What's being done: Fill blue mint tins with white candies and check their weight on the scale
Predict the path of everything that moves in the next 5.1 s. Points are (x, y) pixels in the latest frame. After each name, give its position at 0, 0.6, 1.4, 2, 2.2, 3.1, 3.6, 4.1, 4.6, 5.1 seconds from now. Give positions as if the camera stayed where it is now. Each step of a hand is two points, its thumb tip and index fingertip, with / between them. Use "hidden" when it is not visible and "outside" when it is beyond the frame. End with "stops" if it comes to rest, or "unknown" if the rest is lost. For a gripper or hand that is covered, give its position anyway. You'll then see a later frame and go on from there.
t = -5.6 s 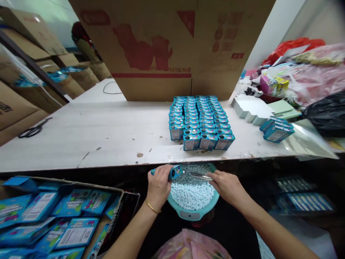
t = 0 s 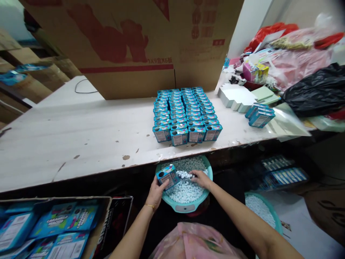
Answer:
blue mint tin: (168, 176) (174, 177) (176, 176) (169, 179) (171, 179) (170, 176) (169, 179) (172, 180) (164, 181) (157, 154)
metal scoop: (186, 175) (184, 172) (184, 172) (185, 171) (182, 174) (185, 179) (187, 173) (183, 176) (193, 179) (193, 181)
left hand: (167, 180)/(165, 173) (173, 182)/(171, 173) (176, 177)/(173, 173) (171, 182)/(168, 174) (172, 183)/(172, 174) (170, 178)/(167, 173) (170, 183)/(167, 175) (171, 185)/(171, 176) (159, 189)/(158, 177) (155, 161)/(153, 152)
right hand: (193, 179)/(189, 174) (192, 174)/(190, 174) (189, 181)/(185, 178) (196, 175)/(190, 170) (191, 175)/(190, 176) (185, 181)/(182, 178) (197, 178)/(191, 173) (190, 177)/(189, 178) (201, 182)/(197, 178) (198, 185)/(195, 183)

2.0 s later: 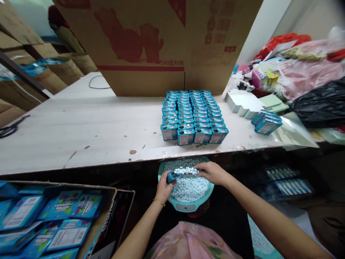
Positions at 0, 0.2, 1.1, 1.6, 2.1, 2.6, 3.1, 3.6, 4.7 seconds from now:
blue mint tin: (173, 177) (175, 177) (174, 174) (173, 177) (176, 178) (169, 177) (165, 150) (168, 138) (168, 138)
metal scoop: (188, 171) (185, 174) (187, 179) (190, 173) (186, 176) (195, 180) stops
left hand: (174, 180)/(172, 172) (176, 181)/(176, 172) (174, 175)/(171, 171) (173, 181)/(171, 172) (175, 183)/(175, 174) (164, 184)/(164, 172) (163, 157)/(161, 148) (160, 149)/(153, 139) (154, 198)/(156, 193)
right hand: (200, 175)/(195, 170) (196, 174)/(194, 175) (188, 181)/(185, 177) (201, 178)/(195, 172) (195, 176)/(194, 177) (204, 183)/(200, 179) (201, 186)/(197, 183) (200, 183)/(196, 179) (174, 158)/(173, 158)

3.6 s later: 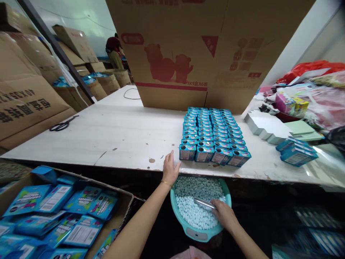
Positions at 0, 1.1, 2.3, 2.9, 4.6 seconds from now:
turquoise basin of white candies: (201, 205) (201, 205) (201, 205) (201, 217) (111, 137)
open cardboard box of blue tins: (62, 217) (62, 217) (62, 217) (62, 217) outside
left hand: (179, 163)/(174, 151) (168, 213)/(169, 208) (172, 202)/(168, 193) (176, 203)/(175, 199) (112, 252)/(119, 235)
right hand: (215, 208)/(210, 202) (193, 175)/(193, 175) (221, 190)/(219, 184) (231, 210)/(228, 204) (164, 173)/(157, 167)

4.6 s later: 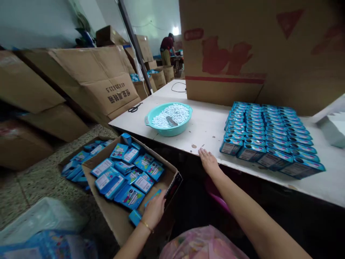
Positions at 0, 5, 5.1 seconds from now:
open cardboard box of blue tins: (129, 183) (128, 140) (128, 140)
left hand: (165, 198)/(169, 190) (327, 162)/(323, 171) (260, 136)/(258, 146)

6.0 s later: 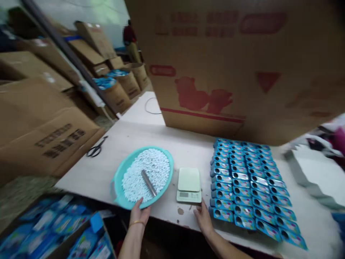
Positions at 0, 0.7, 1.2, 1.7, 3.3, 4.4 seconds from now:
turquoise basin of white candies: (144, 177) (129, 167) (129, 167) (132, 166) (128, 165) (128, 165)
left hand: (144, 199)/(138, 192) (127, 185)/(126, 182) (127, 185)/(127, 182) (124, 186)/(119, 189) (119, 172)/(121, 170) (124, 174)/(125, 172)

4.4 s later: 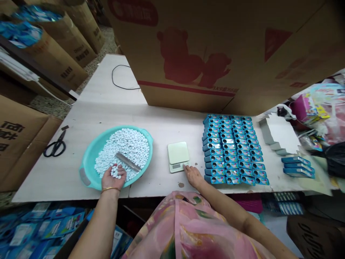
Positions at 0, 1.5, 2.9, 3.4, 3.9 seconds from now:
blue mint tin: (216, 180) (197, 176) (177, 151) stops
handful of white candies: (116, 171) (120, 170) (119, 170) (126, 166) hidden
left hand: (114, 168)/(115, 165) (120, 163)/(119, 163) (123, 163)/(121, 162) (123, 159)/(125, 158) (142, 160)/(143, 156)
right hand: (189, 172)/(183, 166) (205, 179)/(202, 178) (191, 158)/(192, 149) (160, 165)/(156, 159) (144, 167)/(137, 169)

